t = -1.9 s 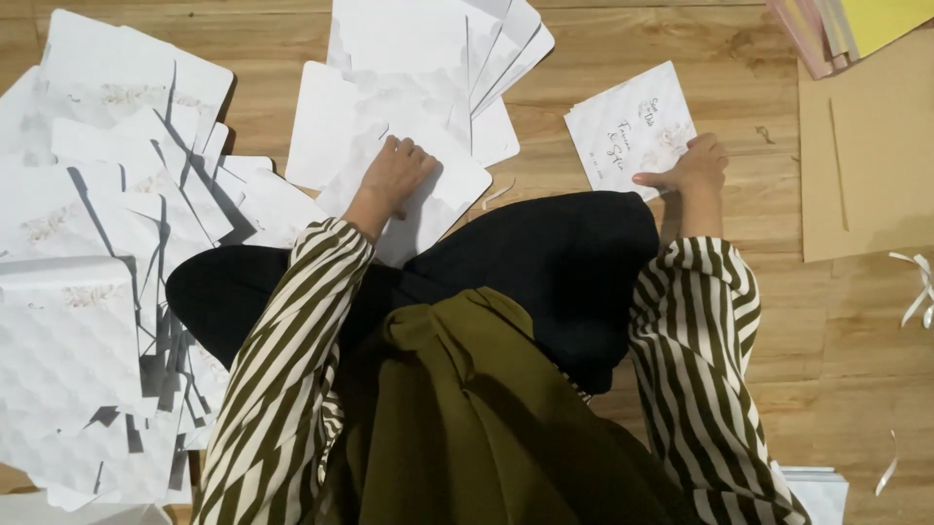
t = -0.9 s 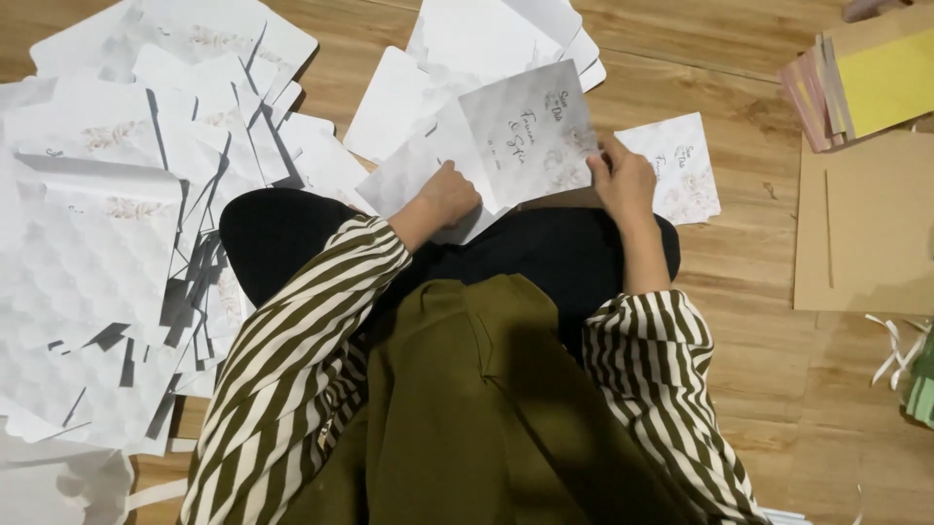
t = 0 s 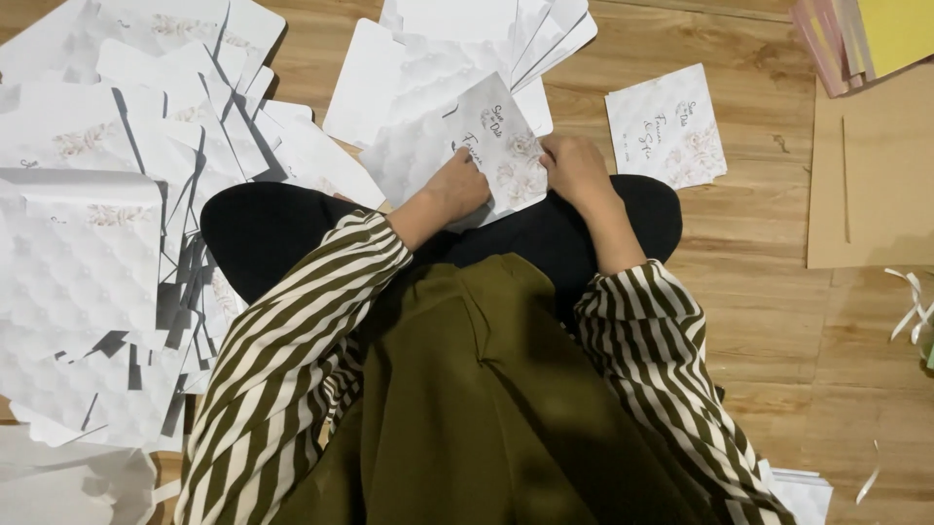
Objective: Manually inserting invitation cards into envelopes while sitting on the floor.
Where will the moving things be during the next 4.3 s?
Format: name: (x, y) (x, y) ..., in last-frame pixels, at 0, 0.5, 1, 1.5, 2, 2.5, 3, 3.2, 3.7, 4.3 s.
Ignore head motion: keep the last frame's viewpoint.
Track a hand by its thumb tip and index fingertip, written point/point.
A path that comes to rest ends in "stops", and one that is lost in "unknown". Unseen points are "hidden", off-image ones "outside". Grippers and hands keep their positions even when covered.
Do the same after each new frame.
white quilt-patterned envelope: (426, 160) (447, 153) (468, 149) (476, 155) (474, 150) (80, 149) (87, 248) stops
white printed invitation card: (665, 128) (665, 128) (665, 128) (665, 128) (665, 128) (665, 128) (665, 128) (665, 128) (665, 128) (678, 110)
white quilt-patterned envelope: (385, 88) (385, 88) (385, 88) (385, 88) (385, 88) (385, 88) (385, 88) (385, 88) (428, 97) (443, 112)
left hand: (467, 191)/(468, 195) (473, 190)/(480, 190) (424, 167)/(407, 152) (414, 163)/(418, 149) (412, 160)/(418, 146) (70, 203)/(11, 233) (342, 127)/(276, 90) (448, 131)/(391, 94) (427, 149)/(388, 116) (416, 150)/(421, 129)
right hand: (544, 157)/(542, 144) (497, 177)/(497, 175) (517, 173)/(512, 168) (517, 179)/(518, 175) (513, 177)/(516, 176) (496, 177)/(500, 187) (548, 156)/(554, 155) (666, 136)/(696, 117) (674, 174)/(716, 136) (669, 163)/(725, 148)

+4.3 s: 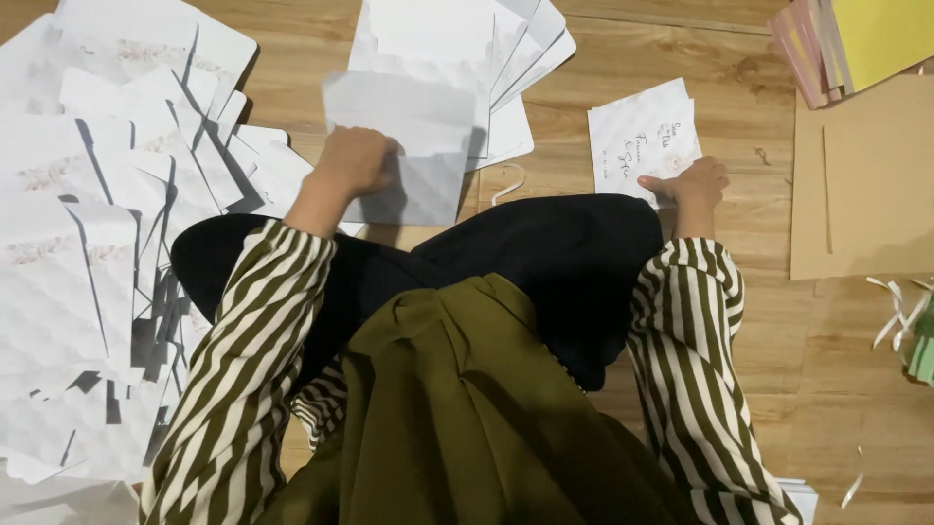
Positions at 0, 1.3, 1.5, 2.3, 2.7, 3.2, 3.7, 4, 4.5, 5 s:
white printed invitation card: (647, 140) (662, 141) (662, 139) (433, 91) (405, 126) (407, 124) (423, 141) (407, 162) (410, 174) hidden
white quilt-patterned envelope: (403, 149) (424, 185) (426, 184) (381, 194) (380, 199) (391, 201) (392, 208) (398, 207) (402, 199) (398, 173)
left hand: (385, 174)/(390, 152) (423, 227)/(435, 184) (422, 233)/(433, 187) (429, 219)/(427, 193) (428, 216)/(428, 196) (429, 214)/(432, 195) (431, 208)/(433, 198) (431, 206)/(432, 200) (429, 205)/(431, 201) (443, 174)/(441, 185)
right hand: (644, 181)/(699, 167) (654, 183)/(719, 172) (655, 184)/(723, 167) (535, 103)/(537, 97) (491, 69)/(489, 74) (483, 61)/(481, 63) (504, 91)/(492, 95) (457, 125)/(466, 124) (452, 146)/(453, 144) (470, 165)/(463, 165)

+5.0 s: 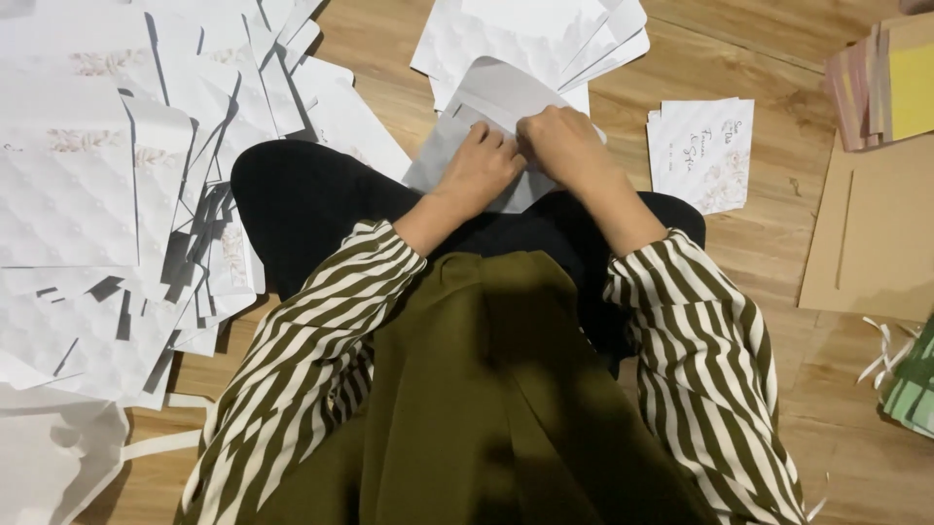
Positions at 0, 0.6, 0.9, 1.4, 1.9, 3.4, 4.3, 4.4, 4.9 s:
white quilt-patterned envelope: (485, 139) (318, 56) (140, 163) stops
white printed invitation card: (705, 153) (705, 153) (705, 153) (705, 153) (733, 147) (579, 176) (538, 183) stops
white quilt-patterned envelope: (489, 34) (489, 34) (489, 34) (489, 34) (507, 83) (511, 189) (504, 185) stops
left hand: (516, 150)/(512, 161) (326, 21)/(330, 16) (92, 85)/(72, 8) (455, 129)/(472, 58) (470, 131)/(481, 77) (493, 185)/(497, 178) (496, 178)/(498, 171) stops
right hand: (543, 146)/(536, 144) (623, 115)/(632, 114) (660, 176)/(673, 167) (661, 200)/(710, 174) (671, 200)/(746, 197) (604, 151)/(601, 146) (574, 162)/(562, 159) (578, 158)/(568, 156) (564, 162)/(560, 158)

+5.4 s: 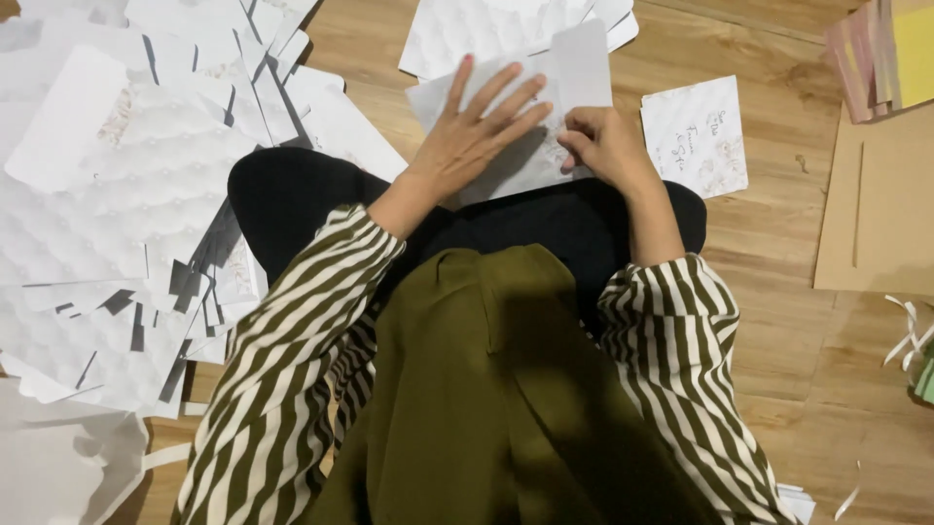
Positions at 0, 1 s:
left hand: (504, 118)/(527, 101) (217, 86)/(136, 94)

